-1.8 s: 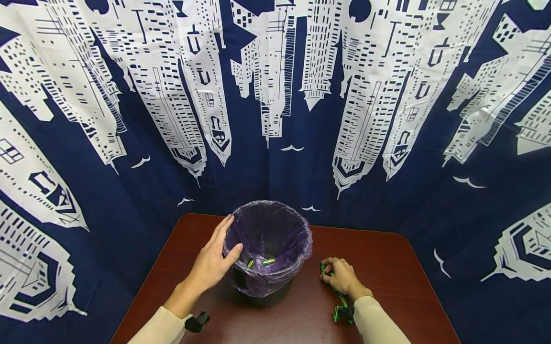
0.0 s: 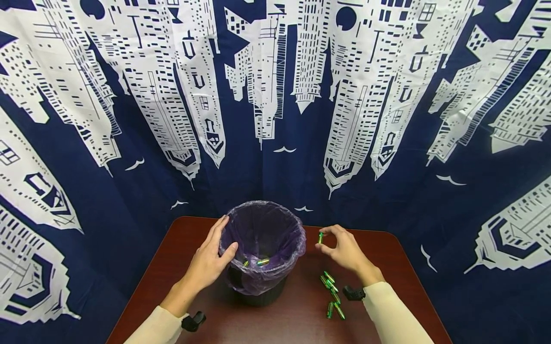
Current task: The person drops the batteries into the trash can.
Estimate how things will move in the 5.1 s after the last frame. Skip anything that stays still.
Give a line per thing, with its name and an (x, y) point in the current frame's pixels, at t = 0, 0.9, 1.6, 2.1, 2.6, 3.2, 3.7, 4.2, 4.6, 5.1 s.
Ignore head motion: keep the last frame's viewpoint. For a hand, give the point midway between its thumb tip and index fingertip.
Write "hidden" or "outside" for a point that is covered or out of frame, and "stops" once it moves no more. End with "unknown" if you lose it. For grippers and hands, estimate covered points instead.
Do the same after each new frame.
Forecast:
green and gold battery: (320, 237) (313, 218) (292, 207) (279, 204) (270, 201) (268, 247) hidden hidden hidden hidden
right hand: (324, 238) (317, 220) (296, 210) (283, 206) (275, 204) (276, 206) (283, 207) (293, 212) (306, 222) (320, 238)

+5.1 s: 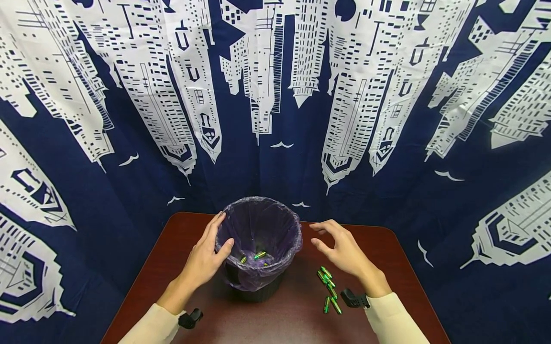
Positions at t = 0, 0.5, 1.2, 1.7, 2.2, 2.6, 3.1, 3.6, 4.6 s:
green and gold battery: (327, 305) (327, 305) (327, 305) (327, 305) (327, 303) (326, 302) (324, 301) (324, 292) (325, 256)
right hand: (317, 235) (328, 254) (335, 290) (332, 303) (331, 305) (330, 306) (329, 304) (330, 293) (330, 257)

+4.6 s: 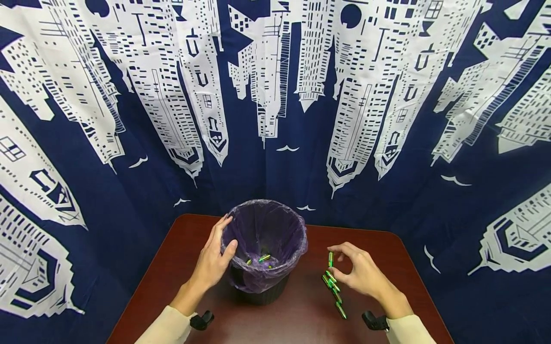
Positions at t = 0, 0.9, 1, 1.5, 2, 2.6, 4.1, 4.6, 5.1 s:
green and gold battery: (331, 259) (307, 223) (303, 220) (285, 214) (271, 210) hidden hidden hidden hidden
right hand: (335, 260) (312, 224) (308, 222) (289, 215) (275, 211) (275, 213) (313, 234) (327, 251) (337, 272)

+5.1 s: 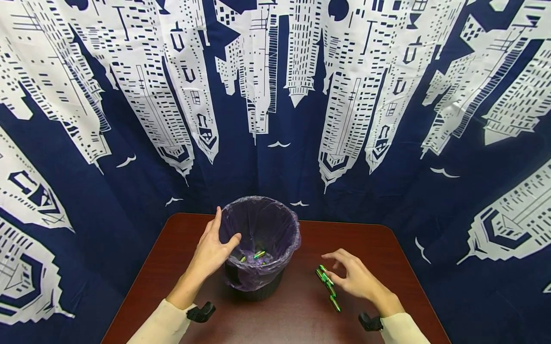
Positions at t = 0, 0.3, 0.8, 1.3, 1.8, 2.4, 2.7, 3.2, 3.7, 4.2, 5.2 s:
green and gold battery: (335, 303) (335, 303) (335, 303) (333, 301) (333, 305) (332, 309) (333, 310) (329, 299) (323, 270) (319, 240) (284, 204)
right hand: (329, 266) (332, 276) (335, 294) (336, 302) (336, 306) (338, 309) (339, 310) (335, 301) (329, 269) (323, 241) (289, 203)

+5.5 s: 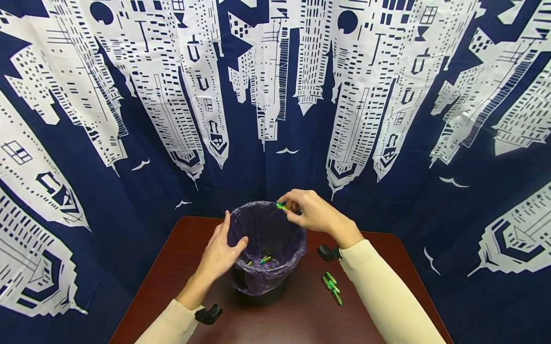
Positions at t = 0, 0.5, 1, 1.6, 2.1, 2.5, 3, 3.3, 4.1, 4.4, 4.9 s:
green and gold battery: (282, 207) (269, 237) hidden hidden hidden hidden hidden hidden hidden hidden hidden
right hand: (288, 209) (282, 210) (292, 217) (311, 220) (325, 230) (333, 246) (337, 267) (341, 278) (341, 299) stops

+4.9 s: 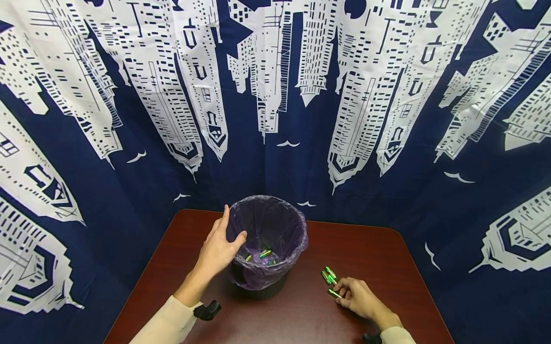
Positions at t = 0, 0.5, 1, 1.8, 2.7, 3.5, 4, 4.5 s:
green and gold battery: (334, 293) (333, 294) (336, 291) (333, 270) (328, 239) (311, 213) (291, 204) (274, 199)
right hand: (340, 298) (342, 298) (344, 295) (340, 272) (337, 242) (320, 217) (300, 207) (284, 202)

